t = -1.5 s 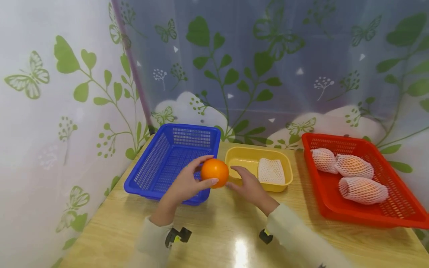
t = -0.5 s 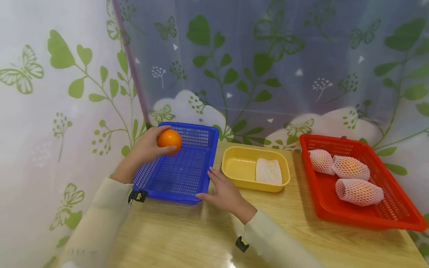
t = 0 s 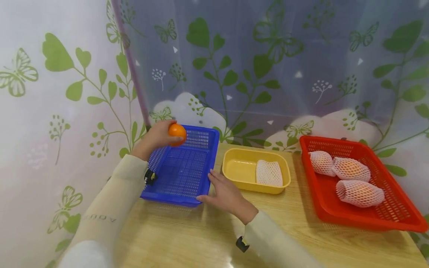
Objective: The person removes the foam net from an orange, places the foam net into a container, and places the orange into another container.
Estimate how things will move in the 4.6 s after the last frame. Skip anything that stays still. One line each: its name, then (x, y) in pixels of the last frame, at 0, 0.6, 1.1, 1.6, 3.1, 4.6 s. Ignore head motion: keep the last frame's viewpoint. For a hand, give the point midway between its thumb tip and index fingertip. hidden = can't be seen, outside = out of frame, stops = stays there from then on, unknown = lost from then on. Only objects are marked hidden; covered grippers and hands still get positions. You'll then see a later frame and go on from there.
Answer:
orange: (176, 135) (175, 145) (173, 157) (172, 158) (176, 160) (170, 159)
left hand: (181, 130) (179, 143) (176, 155) (176, 155) (184, 145) (255, 149)
right hand: (205, 182) (205, 182) (206, 182) (207, 183) (208, 178) (290, 167)

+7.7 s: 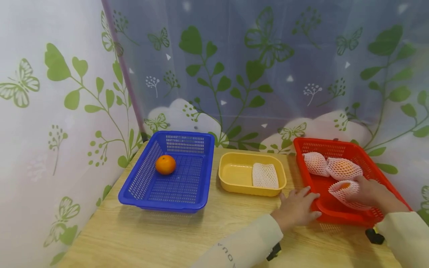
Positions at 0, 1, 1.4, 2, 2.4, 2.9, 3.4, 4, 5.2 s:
orange: (351, 194) (338, 185) (327, 184) (297, 188) (279, 195) (255, 207) (249, 223) stops
white foam net: (349, 194) (338, 185) (327, 184) (298, 189) (279, 195) (256, 208) (249, 223) stops
left hand: (316, 201) (313, 187) (305, 176) (282, 179) (263, 183) (245, 198) (240, 209) stops
right hand: (343, 186) (331, 179) (320, 178) (294, 181) (276, 189) (255, 201) (246, 213) (246, 211) (246, 209)

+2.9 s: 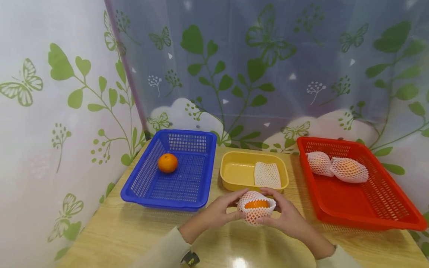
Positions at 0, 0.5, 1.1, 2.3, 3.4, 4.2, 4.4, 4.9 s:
orange: (255, 207) (249, 223) stops
white foam net: (256, 208) (249, 223) (248, 222) stops
left hand: (246, 197) (241, 209) stops
right hand: (256, 200) (247, 212) (247, 211) (247, 208) stops

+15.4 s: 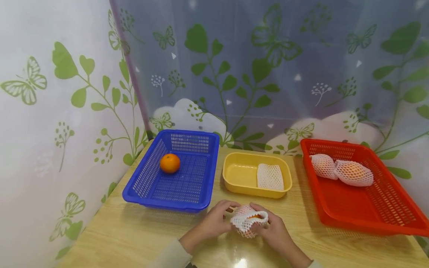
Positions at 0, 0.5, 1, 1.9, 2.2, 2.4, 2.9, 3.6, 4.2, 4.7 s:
orange: (246, 223) (248, 224) (248, 226) (247, 224) (249, 224) (249, 225) (250, 226) (255, 226) stops
white foam net: (247, 220) (249, 221) (249, 219) (245, 206) (248, 206) (248, 205) (248, 200) (256, 198) (266, 176) (266, 168)
left hand: (238, 212) (240, 213) (239, 211) (240, 207) (242, 210) (241, 210) (244, 209) (252, 210) (252, 218) (253, 219)
right hand: (249, 210) (250, 210) (251, 211) (249, 208) (253, 206) (253, 206) (258, 201) (267, 194) (278, 176) (277, 171)

